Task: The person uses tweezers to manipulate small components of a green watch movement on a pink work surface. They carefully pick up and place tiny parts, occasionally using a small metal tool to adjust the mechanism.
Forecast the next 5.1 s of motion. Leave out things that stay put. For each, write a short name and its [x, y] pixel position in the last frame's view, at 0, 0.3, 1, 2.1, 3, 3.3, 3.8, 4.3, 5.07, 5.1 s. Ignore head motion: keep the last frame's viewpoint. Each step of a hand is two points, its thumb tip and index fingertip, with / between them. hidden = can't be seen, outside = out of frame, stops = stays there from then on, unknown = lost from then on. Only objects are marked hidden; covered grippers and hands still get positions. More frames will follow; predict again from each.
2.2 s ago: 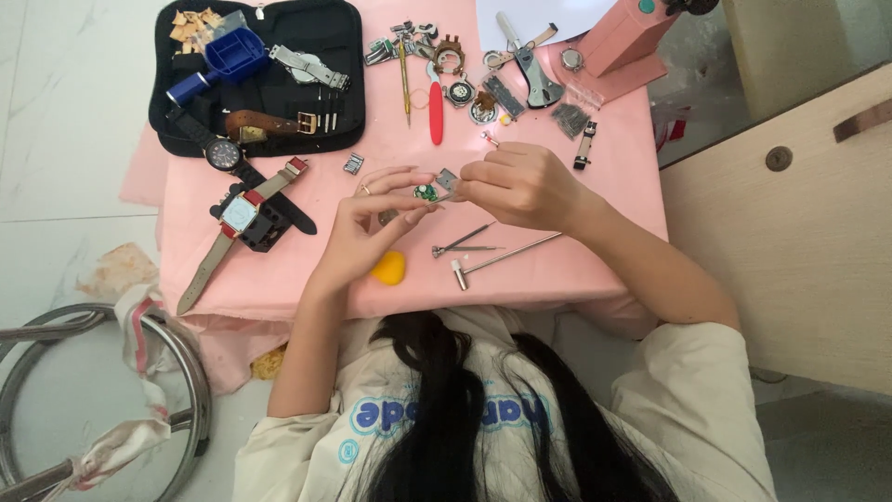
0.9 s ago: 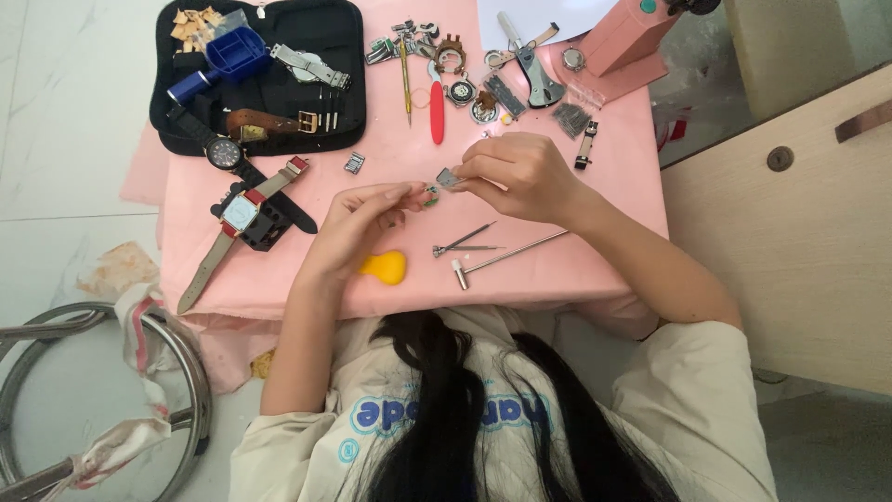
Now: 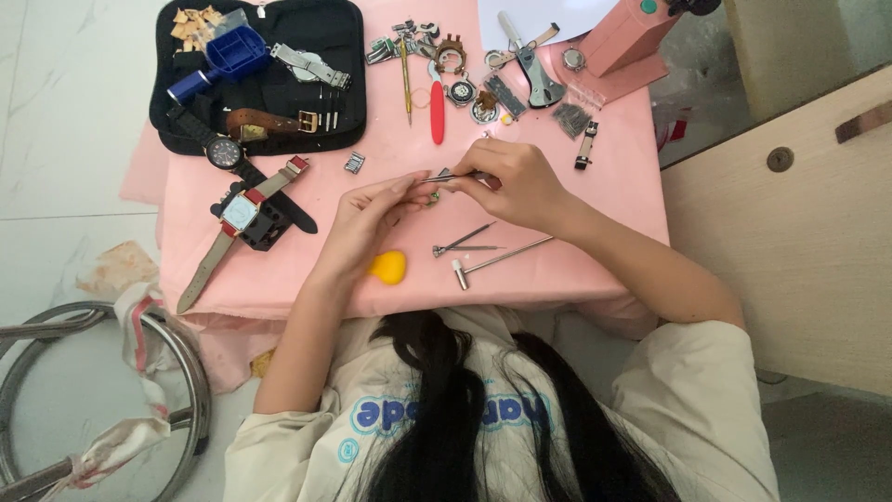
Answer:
left hand: [401, 185]/[424, 172] [403, 185]/[425, 172] [405, 188]/[425, 175] [417, 201]/[426, 182] [409, 219]/[439, 201] [408, 215]/[434, 195] [411, 211]/[433, 191] [411, 211]/[434, 190] [412, 215]/[435, 182] [412, 214]/[435, 182]
right hand: [452, 180]/[458, 175] [452, 182]/[457, 175] [452, 183]/[457, 178] [465, 195]/[473, 188] [464, 195]/[474, 187] [462, 193]/[472, 186] [461, 186]/[470, 181] [461, 187]/[469, 181] [466, 195]/[471, 186] [466, 194]/[470, 186]

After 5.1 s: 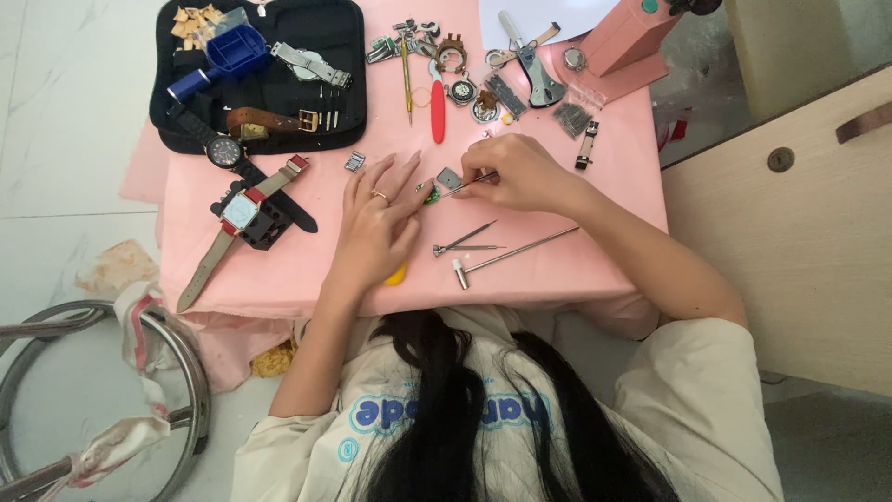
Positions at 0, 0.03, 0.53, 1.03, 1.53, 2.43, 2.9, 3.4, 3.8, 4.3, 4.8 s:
left hand: [413, 216]/[435, 183] [413, 215]/[435, 183] [412, 217]/[436, 185] [412, 218]/[435, 185] [412, 218]/[435, 184] [412, 216]/[434, 185] [417, 207]/[420, 174] [421, 209]/[424, 184] stops

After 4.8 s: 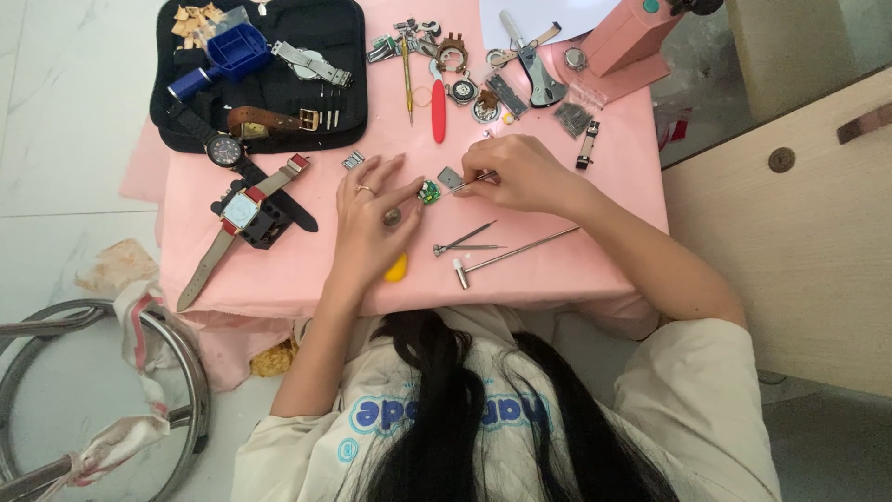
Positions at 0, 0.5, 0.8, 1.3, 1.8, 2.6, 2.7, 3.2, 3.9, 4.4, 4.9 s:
metal tweezers: [478, 179] [478, 178] [478, 178] [478, 179] [478, 176] [485, 160] [485, 165] [477, 176] stops
right hand: [466, 193]/[474, 186] [466, 192]/[476, 184] [466, 192]/[476, 186] [467, 192]/[477, 185] [468, 191]/[476, 182] [478, 174]/[485, 161] [474, 181]/[481, 167] [468, 188]/[476, 181] [464, 182]/[472, 170] [465, 183]/[473, 174] [463, 188]/[471, 177]

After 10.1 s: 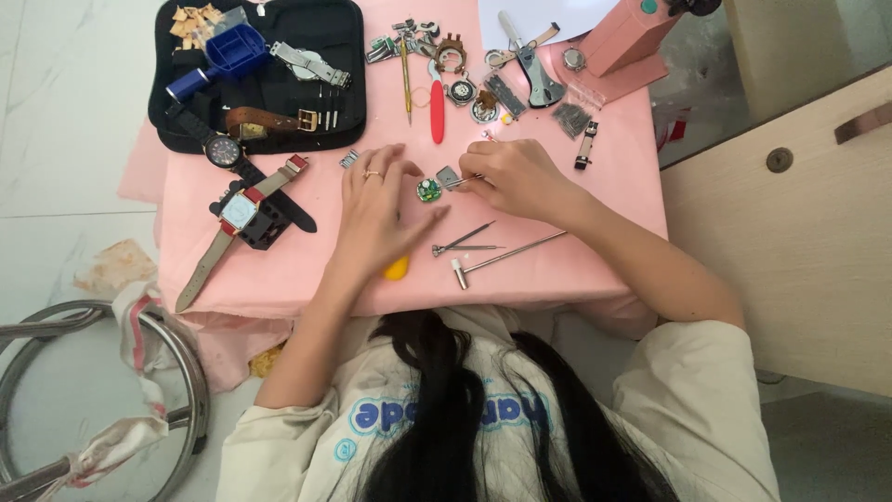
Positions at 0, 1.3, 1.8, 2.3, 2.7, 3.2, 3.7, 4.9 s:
green round watch movement: [428, 190] [486, 122] [485, 128] [489, 131] [479, 137] stops
metal tweezers: [474, 177] [520, 175] [515, 173] [521, 178] stops
left hand: [437, 211]/[418, 177] [478, 139]/[486, 120] [485, 148]/[479, 143] [457, 115]/[480, 132] [458, 122]/[484, 137] [457, 125]/[482, 140] [456, 126]/[483, 124] [463, 137]/[475, 136]
right hand: [464, 184]/[475, 180] [478, 147]/[484, 112] [481, 131]/[489, 108] [477, 136]/[497, 109] [471, 143]/[486, 114] [467, 149]/[485, 117] [469, 148]/[485, 117] [463, 156]/[481, 116]

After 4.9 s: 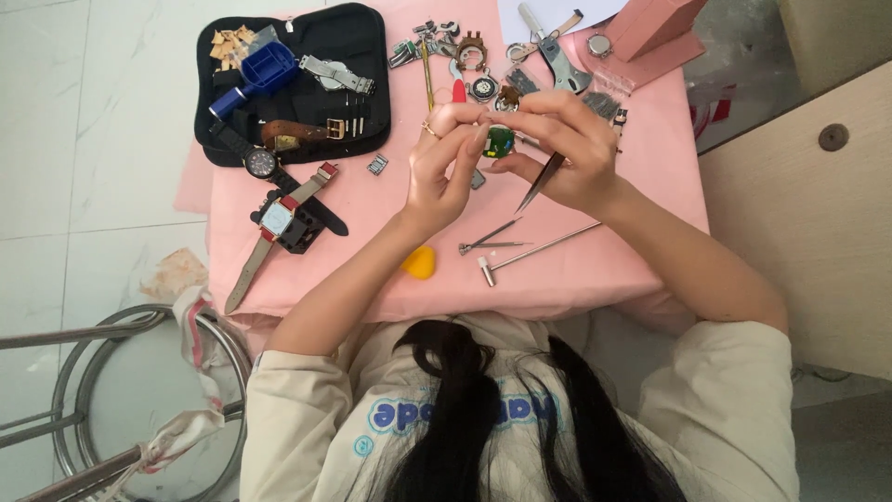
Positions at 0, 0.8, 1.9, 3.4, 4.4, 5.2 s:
metal tweezers: [542, 180] [559, 166] [546, 191] [550, 197] [541, 201] [538, 203]
left hand: [483, 138]/[495, 137] [485, 144]/[499, 145] [457, 132]/[506, 149] [490, 133]/[517, 141] [491, 145]/[516, 143] [492, 149]/[494, 152]
right hand: [485, 157]/[500, 116] [500, 141]/[518, 143] [492, 160]/[503, 122] [492, 160]/[501, 123] [492, 162]/[502, 129] [487, 157]/[487, 130]

